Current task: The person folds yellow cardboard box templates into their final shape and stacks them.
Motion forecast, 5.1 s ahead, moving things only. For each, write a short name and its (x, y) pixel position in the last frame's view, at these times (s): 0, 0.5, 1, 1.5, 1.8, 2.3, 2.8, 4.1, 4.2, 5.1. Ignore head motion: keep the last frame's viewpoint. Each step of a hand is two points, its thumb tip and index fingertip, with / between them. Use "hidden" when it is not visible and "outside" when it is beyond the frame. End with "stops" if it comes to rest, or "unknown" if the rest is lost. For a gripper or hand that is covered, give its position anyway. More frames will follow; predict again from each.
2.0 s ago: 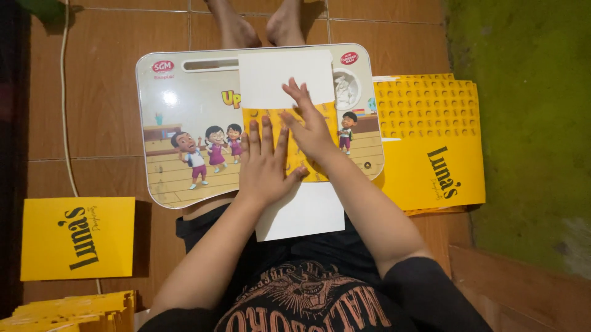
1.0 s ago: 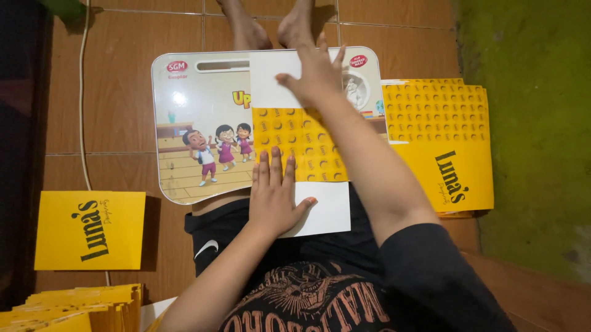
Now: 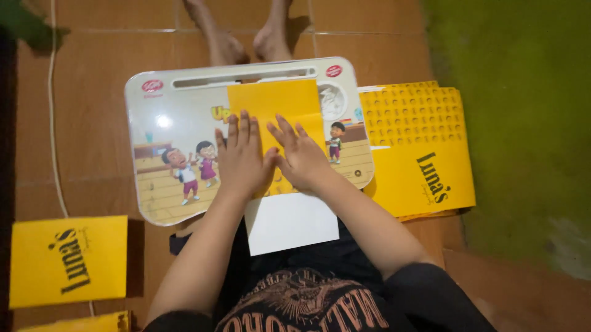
folded yellow Luna's cardboard package: (284, 155) (284, 155) (285, 153) (282, 135) (280, 134) (281, 134) (282, 101) (269, 89) (268, 88) (268, 97)
left hand: (274, 151)/(254, 122) (274, 147)/(251, 120) (276, 144)/(272, 122) (263, 123)/(263, 118) (282, 143)/(261, 120) (274, 142)/(254, 113) (261, 118)/(218, 76) (252, 105)/(243, 76) (258, 106)/(244, 76) (267, 107)/(249, 85)
right hand: (271, 154)/(271, 123) (298, 149)/(307, 112) (306, 244)/(272, 210) (281, 160)/(286, 149) (282, 158)/(285, 145) (282, 149)/(296, 132) (280, 131)/(292, 110) (254, 138)/(259, 101) (251, 137)/(257, 100) (310, 143)/(331, 95)

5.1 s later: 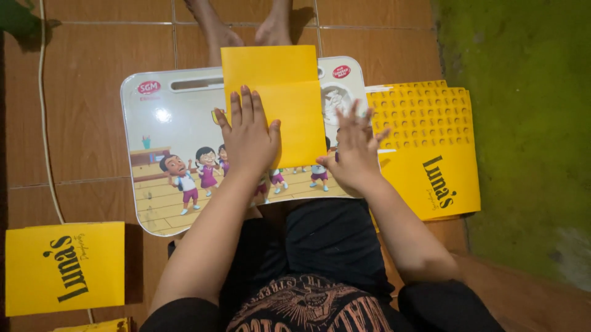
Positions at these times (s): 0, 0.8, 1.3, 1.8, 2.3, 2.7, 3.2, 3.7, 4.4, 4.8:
folded yellow Luna's cardboard package: (275, 108) (276, 110) (275, 111) (275, 134) (298, 134) (219, 145) (36, 286) (58, 289) (60, 272) (103, 264)
left hand: (275, 119)/(256, 95) (280, 119)/(251, 95) (281, 123)/(248, 97) (242, 131)/(232, 132) (281, 167)/(257, 139) (199, 183)/(157, 176) (49, 310)/(40, 327) (70, 311)/(70, 328) (70, 279)/(15, 327) (183, 170)/(155, 150)
right hand: (317, 156)/(340, 107) (291, 109)/(314, 76) (294, 105)/(313, 77) (264, 168)/(276, 131) (334, 170)/(346, 144) (278, 164)/(278, 131) (79, 252)/(71, 227) (107, 262)/(107, 239) (107, 270)/(88, 241) (300, 148)/(305, 122)

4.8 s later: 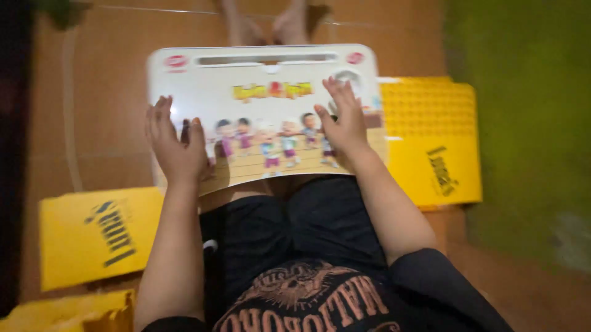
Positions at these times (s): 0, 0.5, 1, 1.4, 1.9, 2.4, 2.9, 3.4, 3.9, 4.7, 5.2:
yellow Luna's cardboard template with patterned side: (430, 145) (430, 145) (430, 145) (432, 124) (494, 87) (293, 117) (289, 113) (288, 113) (284, 113) (279, 110) (292, 101)
left hand: (198, 122)/(172, 97) (297, 97)/(271, 70) (427, 80)/(433, 54) (432, 96)/(429, 66) (403, 39)/(411, 18) (194, 104)/(205, 93) (307, 194)/(302, 153) (307, 182)/(306, 161) (303, 185)/(297, 160) (313, 160)/(309, 167) (331, 150)/(328, 157)
right hand: (315, 110)/(323, 83) (375, 108)/(383, 86) (420, 155)/(456, 143) (445, 170)/(475, 195) (506, 164)/(534, 164) (368, 111)/(360, 110) (317, 186)/(317, 155) (320, 178)/(325, 175) (320, 176)/(324, 173) (314, 169)/(323, 174) (294, 158)/(301, 153)

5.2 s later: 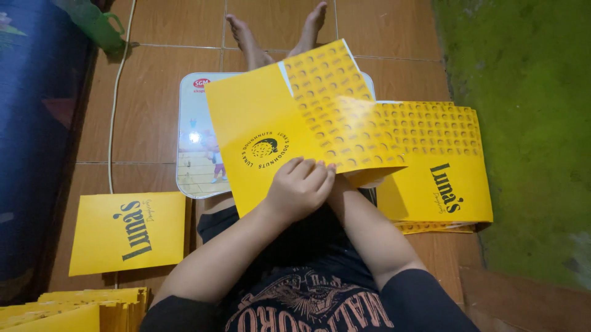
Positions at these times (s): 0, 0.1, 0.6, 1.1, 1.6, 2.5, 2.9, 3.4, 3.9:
yellow Luna's cardboard template with patterned side: (300, 126) (307, 132) (286, 119) (316, 86) (307, 97) (326, 83) (334, 91) (324, 91) (305, 89)
left hand: (333, 164)/(330, 171) (337, 167)/(334, 174) (310, 160)/(334, 131) (239, 125)/(263, 92) (222, 137)/(249, 136) (293, 120)/(300, 103) (299, 121)/(309, 105) (288, 113)/(295, 96) (248, 108)/(256, 101)
right hand: (301, 176)/(307, 172) (297, 174)/(302, 167) (280, 171)/(280, 152) (354, 147)/(361, 113) (389, 158)/(386, 167) (383, 133)/(393, 115) (368, 144)/(366, 144) (363, 154)/(357, 154) (387, 131)/(404, 143)

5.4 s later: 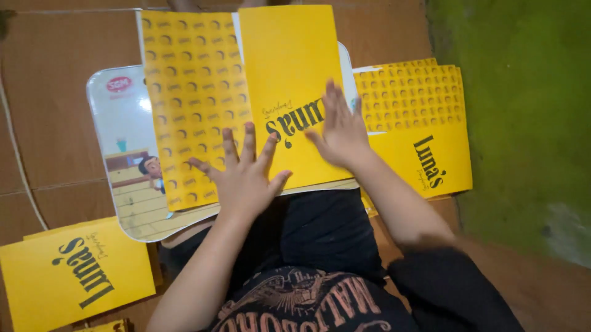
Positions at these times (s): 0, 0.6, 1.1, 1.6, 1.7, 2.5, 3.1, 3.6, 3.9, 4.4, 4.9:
yellow Luna's cardboard template with patterned side: (248, 106) (250, 104) (254, 118) (250, 118) (245, 113) (242, 113) (252, 147) (300, 164) (364, 183) (396, 202) (366, 119)
left hand: (286, 170)/(273, 138) (287, 167)/(268, 134) (218, 183)/(183, 154) (211, 191)/(174, 165) (209, 186)/(166, 165) (220, 198)/(175, 173) (170, 194)/(99, 165) (323, 206)/(278, 220) (341, 212)/(287, 242) (354, 233)/(322, 250) (308, 172)/(299, 130)
right hand: (308, 129)/(323, 93) (301, 111)/(315, 72) (319, 169)/(321, 137) (189, 174)/(167, 143) (150, 141)/(139, 100) (316, 199)/(313, 159) (340, 203)/(347, 183) (384, 212)/(423, 207) (400, 211)/(451, 201) (402, 177)/(461, 205) (354, 156)/(421, 123)

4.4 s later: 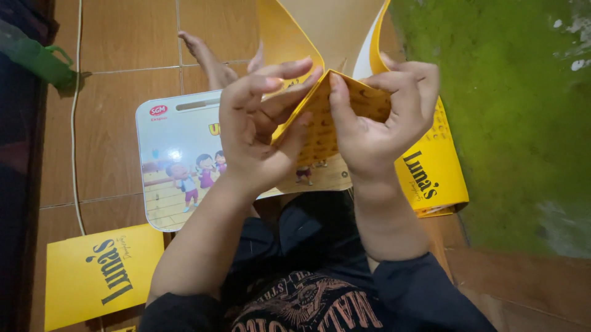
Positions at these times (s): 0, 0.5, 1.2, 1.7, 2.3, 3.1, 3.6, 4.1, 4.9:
yellow Luna's cardboard template with patterned side: (325, 83) (330, 82) (299, 82) (311, 89) (321, 86) (268, 52) (300, 42) (283, 38) (284, 40)
left hand: (309, 119)/(274, 85) (292, 126)/(282, 86) (320, 110)/(301, 61) (318, 39)/(309, 41) (320, 32)/(311, 37) (255, 73)/outside (240, 111)/(247, 43) (218, 55)/outside outside
right hand: (334, 80)/(365, 86) (327, 116)/(370, 84) (340, 107)/(337, 96) (348, 107)/(362, 76) (378, 59)/(377, 50) (310, 111)/(313, 101) (326, 100)/(324, 80) (320, 91)/(319, 78) (330, 101)/(328, 78)

